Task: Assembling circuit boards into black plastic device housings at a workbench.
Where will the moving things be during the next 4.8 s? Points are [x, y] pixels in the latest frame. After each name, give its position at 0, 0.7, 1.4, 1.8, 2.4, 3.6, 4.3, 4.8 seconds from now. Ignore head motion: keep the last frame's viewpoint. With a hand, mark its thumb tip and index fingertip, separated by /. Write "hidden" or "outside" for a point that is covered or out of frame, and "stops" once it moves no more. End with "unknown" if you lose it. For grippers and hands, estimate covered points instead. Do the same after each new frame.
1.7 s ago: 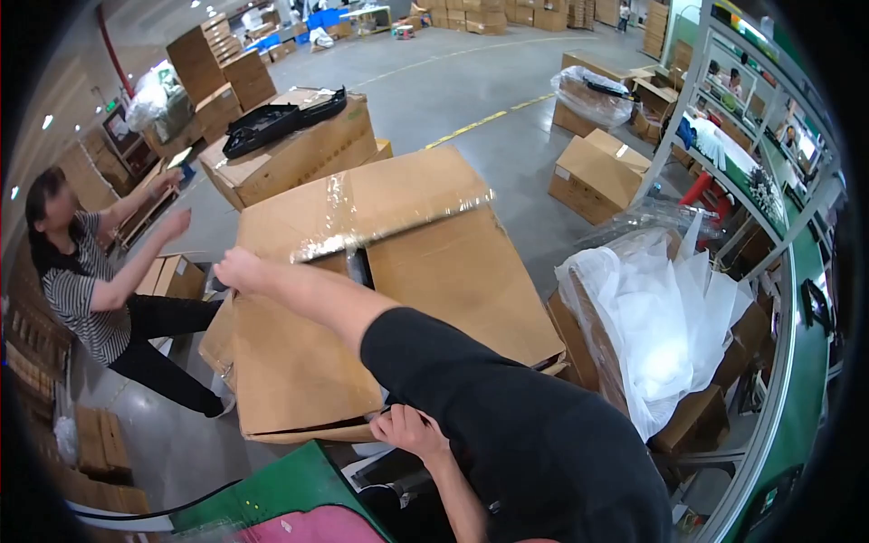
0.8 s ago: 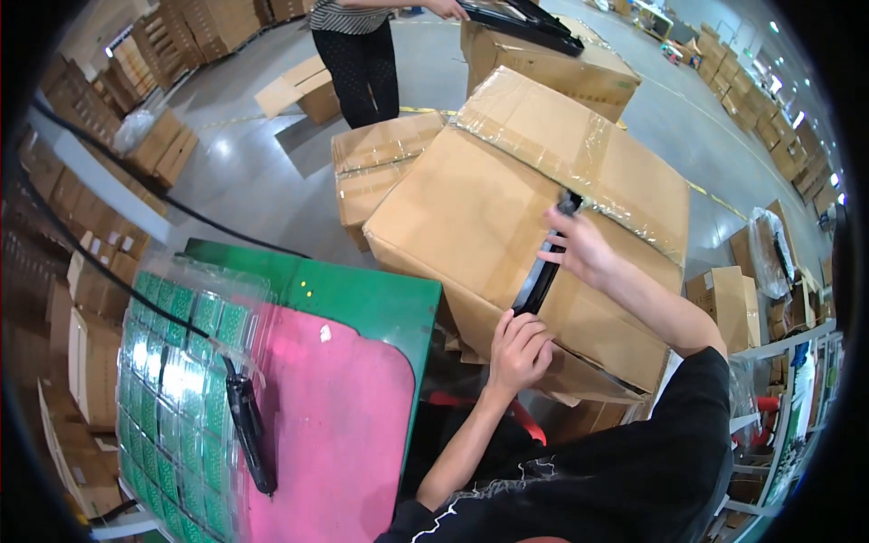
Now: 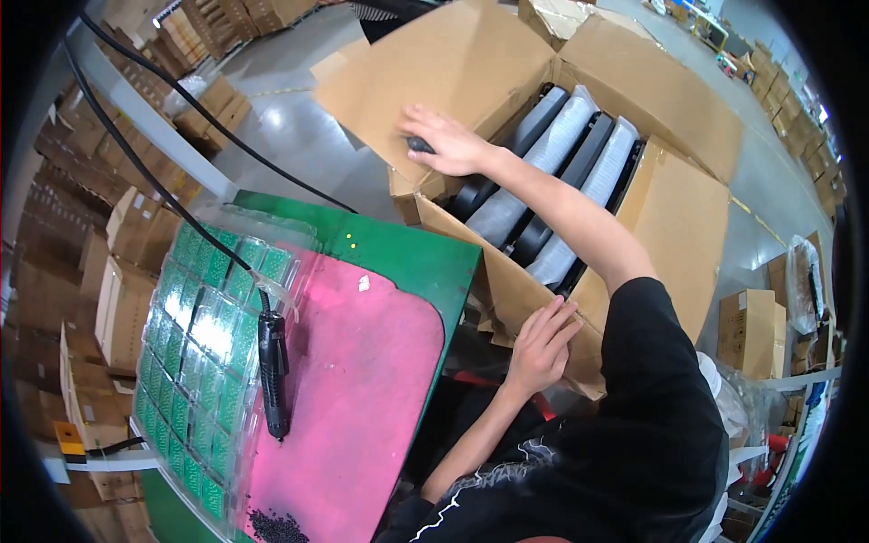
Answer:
large cardboard box: [557, 190] [580, 237] [441, 293] stops
small tape-wrapped blade: [418, 144] [683, 208] [593, 401] [578, 447] [545, 442] hidden outside outside
black plastic housing: hidden [575, 167] [575, 167] [575, 167] [575, 167] [521, 63] [327, 473] [332, 467]
left hand: [561, 339]/[576, 323] [514, 300]/[510, 271] [594, 426]/[609, 383] [549, 415]/[572, 397] [479, 401]/[520, 401] outside [290, 463]/[282, 468] [287, 468]/[280, 472]
right hand: [410, 155]/[400, 125] [673, 216]/[674, 191] [606, 401]/[606, 423] [575, 407]/[565, 420] [696, 308]/[720, 280] [610, 129]/[584, 102] [214, 430]/[188, 423] [187, 413]/[151, 406]

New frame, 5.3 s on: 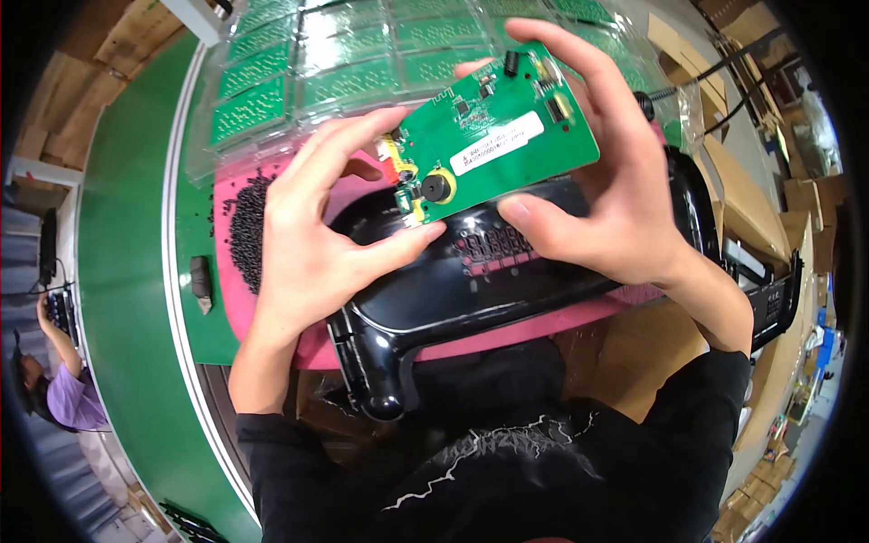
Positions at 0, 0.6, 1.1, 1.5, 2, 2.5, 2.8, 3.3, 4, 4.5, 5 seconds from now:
green circuit board: [489, 136] [521, 284] [504, 239] stops
black electric screwdriver: [641, 106] [641, 106] [641, 106] [641, 106] [641, 106] [641, 106] [641, 106] [564, 81] [732, 95] [685, 179] [671, 239]
left hand: [430, 227]/[402, 112] [454, 326]/[479, 249] [450, 290]/[458, 215] [450, 294]/[458, 216] [452, 293]/[461, 216] [451, 296]/[462, 220] [452, 288]/[458, 205] [291, 226]/[291, 211] [308, 217]/[304, 209] [397, 204]/[398, 183] [456, 229]/[452, 224]
right hand: [512, 204]/[513, 27] [576, 309]/[570, 259] [558, 265]/[551, 204] [555, 265]/[547, 205] [558, 265]/[551, 204] [559, 265]/[551, 204] [612, 191]/[622, 132] [594, 59]/[628, 26] [750, 108]/[689, 1] [796, 155]/[726, 78] [829, 294]/[796, 199]

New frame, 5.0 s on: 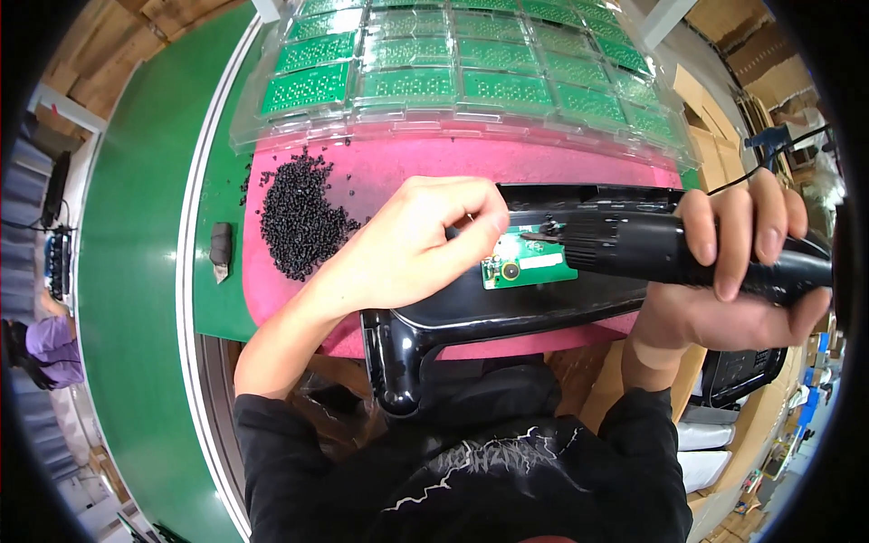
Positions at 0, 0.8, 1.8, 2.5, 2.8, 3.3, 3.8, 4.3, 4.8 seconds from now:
black electric screwdriver: [693, 252] [728, 268] [701, 212] [678, 180] [666, 231] [672, 276] [653, 278] [629, 230] [609, 209]
left hand: [496, 233]/[491, 228] [510, 275]/[512, 250] [499, 263]/[498, 250] [486, 275]/[493, 260] [506, 274]/[502, 257] [508, 260]/[503, 247] [499, 274]/[498, 249] [475, 230]/[484, 217] [465, 236]/[459, 225]
right hand: [818, 306]/[792, 229] [796, 358]/[763, 259] [765, 237]/[697, 174] [702, 191]/[643, 151] [779, 257]/[721, 194] [783, 362]/[779, 303] [770, 359]/[750, 274] [743, 268]/[654, 180] [689, 218]/[595, 157]

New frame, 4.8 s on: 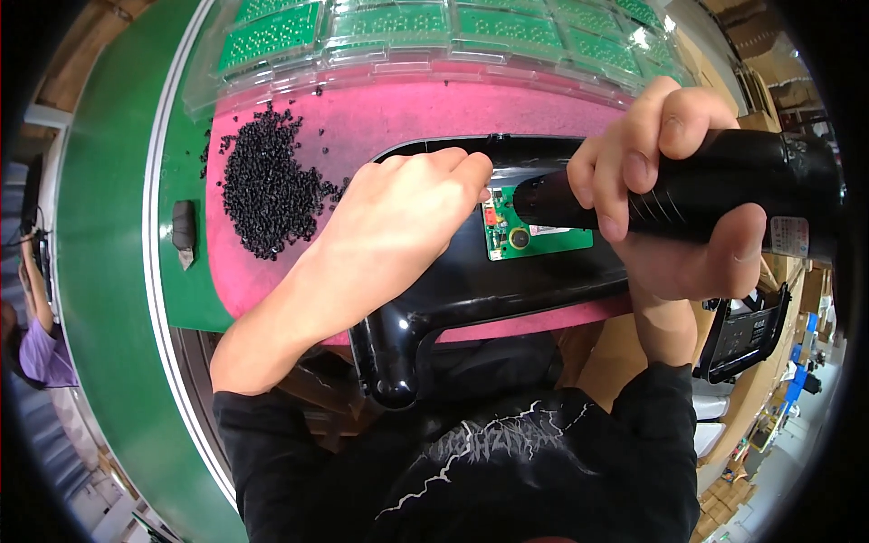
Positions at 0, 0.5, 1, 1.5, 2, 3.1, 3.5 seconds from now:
black plastic housing: [532, 238] [532, 238] [532, 238] [532, 238] [532, 238] [535, 234] [517, 247]
green circuit board: [530, 224] [530, 224] [530, 224] [530, 224] [530, 224] [539, 219] [516, 235]
black electric screwdriver: [686, 190] [683, 191] [700, 254] [698, 266] [692, 268] [750, 233] [674, 139]
left hand: [470, 197]/[463, 184] [484, 213]/[474, 197] [515, 237]/[516, 214] [489, 185]/[483, 180] [499, 235]/[487, 211] [470, 170]/[482, 139] [440, 187]/[433, 163]
right hand: [779, 224]/[660, 117] [766, 240]/[649, 123] [802, 392]/[788, 247] [723, 445]/[668, 250] [778, 427]/[763, 258] [772, 274]/[715, 184] [742, 130]/[724, 124]

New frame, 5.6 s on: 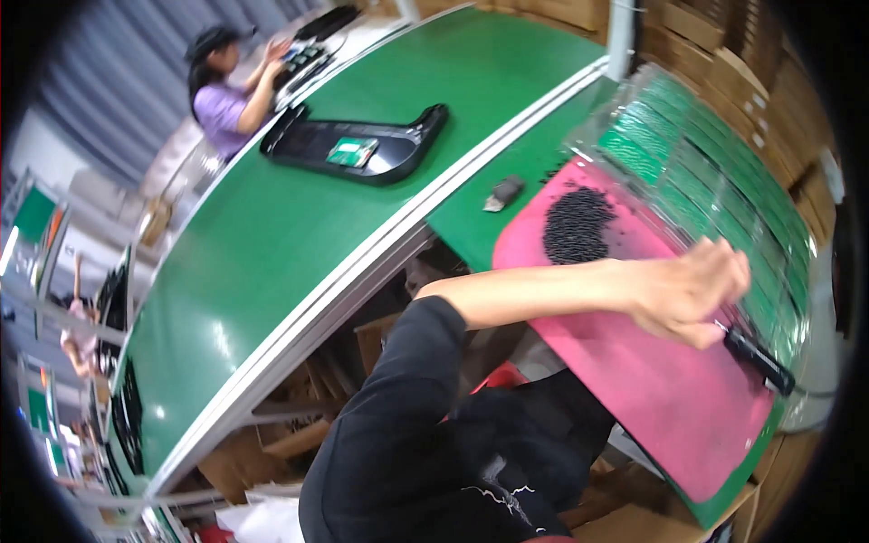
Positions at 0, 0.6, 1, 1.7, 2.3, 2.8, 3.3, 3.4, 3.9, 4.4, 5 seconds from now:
black plastic housing: hidden [684, 421] [663, 368] [650, 331] [651, 339] [667, 364] stops
green circuit board: hidden hidden hidden [650, 137] [658, 143] [707, 199] [774, 327] [761, 355] [668, 412] [671, 386] [672, 344]
left hand: [708, 335]/[726, 295] [699, 292]/[708, 267] [654, 314]/[672, 309] [702, 304]/[721, 287] [700, 297]/[718, 296] [718, 302]/[731, 254] [715, 363]/[749, 318] [699, 375]/[740, 319] [635, 390]/[676, 364] [631, 367]/[671, 333] [627, 333]/[661, 299]

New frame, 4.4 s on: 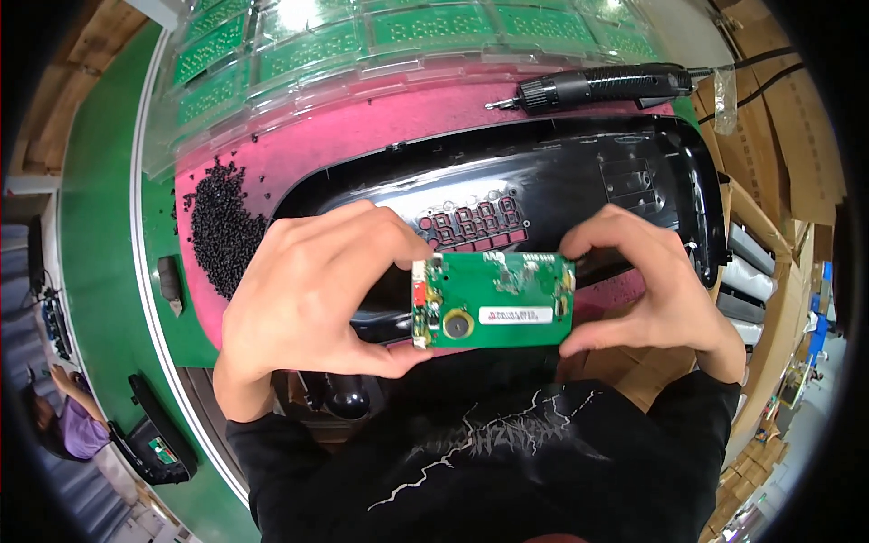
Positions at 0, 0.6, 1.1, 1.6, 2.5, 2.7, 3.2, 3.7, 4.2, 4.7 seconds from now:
green circuit board: [492, 299] [458, 215] [463, 219] [461, 214] [447, 207] stops
black electric screwdriver: [600, 87] [600, 87] [600, 87] [600, 87] [577, 18] [651, 70] [578, 189] [574, 214] [652, 142] [634, 107]
left hand: [416, 334]/[415, 261] [392, 269]/[386, 196] [397, 274]/[394, 198] [409, 269]/[398, 185] [262, 144]/[262, 135] [340, 163]/[344, 164] [399, 222]/[391, 202] [403, 227]/[397, 200] [392, 211]/[381, 199] [407, 246]/[396, 231]
right hand: [567, 338]/[573, 248] [534, 237]/[523, 171] [538, 240]/[526, 174] [545, 243]/[529, 152] outside unknown

